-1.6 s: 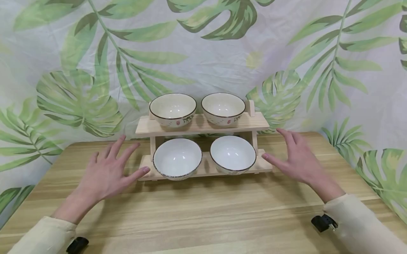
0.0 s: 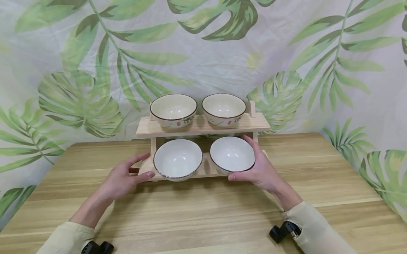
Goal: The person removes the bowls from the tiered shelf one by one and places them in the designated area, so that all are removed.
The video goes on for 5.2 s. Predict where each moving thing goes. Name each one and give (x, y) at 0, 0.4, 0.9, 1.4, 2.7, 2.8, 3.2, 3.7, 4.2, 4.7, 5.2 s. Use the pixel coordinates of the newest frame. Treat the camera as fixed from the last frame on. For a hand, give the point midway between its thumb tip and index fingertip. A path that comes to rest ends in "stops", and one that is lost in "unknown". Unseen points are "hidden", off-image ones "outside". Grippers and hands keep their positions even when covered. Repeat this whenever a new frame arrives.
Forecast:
white bowl with dark brown rim: (232, 156) (232, 156) (233, 156) (235, 156) (227, 184) (224, 189) (209, 200) (199, 209) (188, 215) (182, 214) (180, 214)
right hand: (228, 154) (228, 153) (228, 153) (231, 154) (224, 179) (221, 183) (207, 193) (197, 202) (188, 208) (182, 208) (178, 209)

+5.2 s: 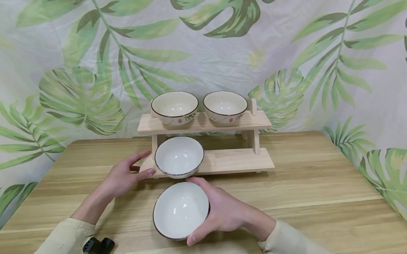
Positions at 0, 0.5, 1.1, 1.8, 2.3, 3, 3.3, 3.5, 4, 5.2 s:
right hand: (179, 207) (177, 207) (180, 204) (193, 187) (197, 169) (187, 156) (184, 153) (182, 152) (177, 153) (178, 153)

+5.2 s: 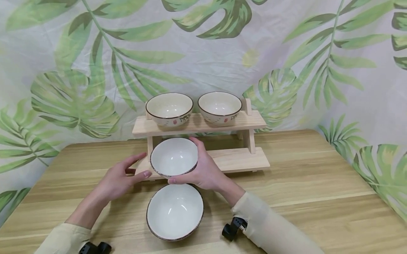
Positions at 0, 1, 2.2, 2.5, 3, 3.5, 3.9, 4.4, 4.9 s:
white bowl with speckled rim: (174, 158) (180, 157) (206, 163) (212, 169) (221, 178) (227, 189) (228, 193) (229, 196) (229, 199)
right hand: (173, 154) (179, 154) (204, 160) (209, 165) (219, 175) (225, 185) (227, 188) (227, 190) (227, 195)

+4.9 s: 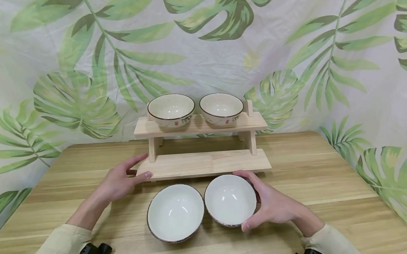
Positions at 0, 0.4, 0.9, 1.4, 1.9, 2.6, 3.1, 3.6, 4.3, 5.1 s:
right hand: (229, 197) (229, 198) (230, 193) (235, 169) (239, 148) (238, 129) (236, 117) (229, 110) (222, 107) (218, 106)

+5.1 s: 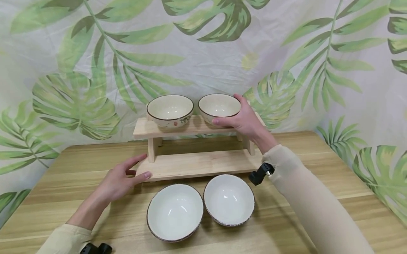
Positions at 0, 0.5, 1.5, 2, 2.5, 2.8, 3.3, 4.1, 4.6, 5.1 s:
cream floral bowl with brown rim: (219, 109) (220, 110) (233, 115) (240, 123) (252, 135) (259, 142) (267, 153) (277, 175) (277, 185) (277, 190)
right hand: (217, 107) (216, 107) (229, 113) (237, 122) (248, 133) (255, 140) (263, 152) (273, 173) (273, 181) (273, 185)

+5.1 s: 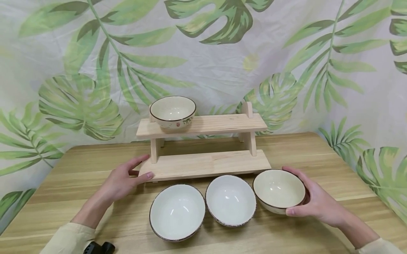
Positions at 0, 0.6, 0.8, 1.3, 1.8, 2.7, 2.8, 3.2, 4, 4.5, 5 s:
right hand: (275, 186) (277, 191) (276, 193) (277, 186) (269, 167) (236, 135) (231, 132) (216, 122) (193, 110) (181, 109) (173, 109)

